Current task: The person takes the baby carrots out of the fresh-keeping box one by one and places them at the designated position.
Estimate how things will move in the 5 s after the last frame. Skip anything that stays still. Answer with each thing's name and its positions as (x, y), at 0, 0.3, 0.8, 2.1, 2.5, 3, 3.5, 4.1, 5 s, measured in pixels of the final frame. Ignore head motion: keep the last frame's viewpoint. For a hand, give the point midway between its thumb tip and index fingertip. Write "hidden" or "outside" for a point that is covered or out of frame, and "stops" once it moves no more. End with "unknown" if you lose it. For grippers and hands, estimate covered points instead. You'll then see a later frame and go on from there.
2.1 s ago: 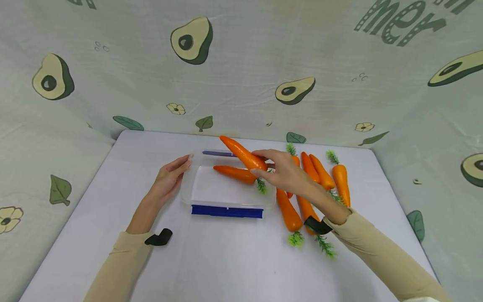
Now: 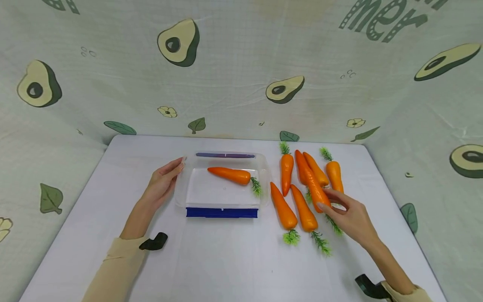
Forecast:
orange carrot with green leaves: (317, 192) (324, 201) (327, 210) (316, 211) stops
right hand: (325, 200) (332, 209) (334, 218) (329, 206) (317, 193) (300, 180) (278, 175) (256, 174) (238, 178)

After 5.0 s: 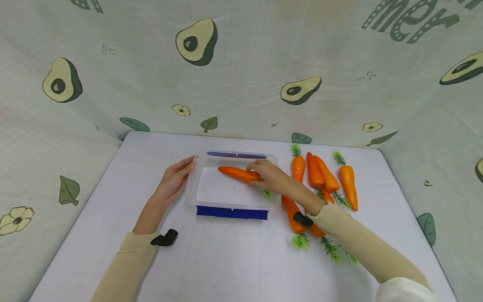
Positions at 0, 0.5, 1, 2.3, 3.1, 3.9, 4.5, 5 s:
orange carrot with green leaves: (241, 174) (241, 174) (242, 172) (270, 160) (312, 163) (344, 185) (356, 206) (358, 213)
right hand: (249, 179) (246, 179) (246, 177) (274, 169) (317, 172) (352, 195) (365, 215) (365, 223)

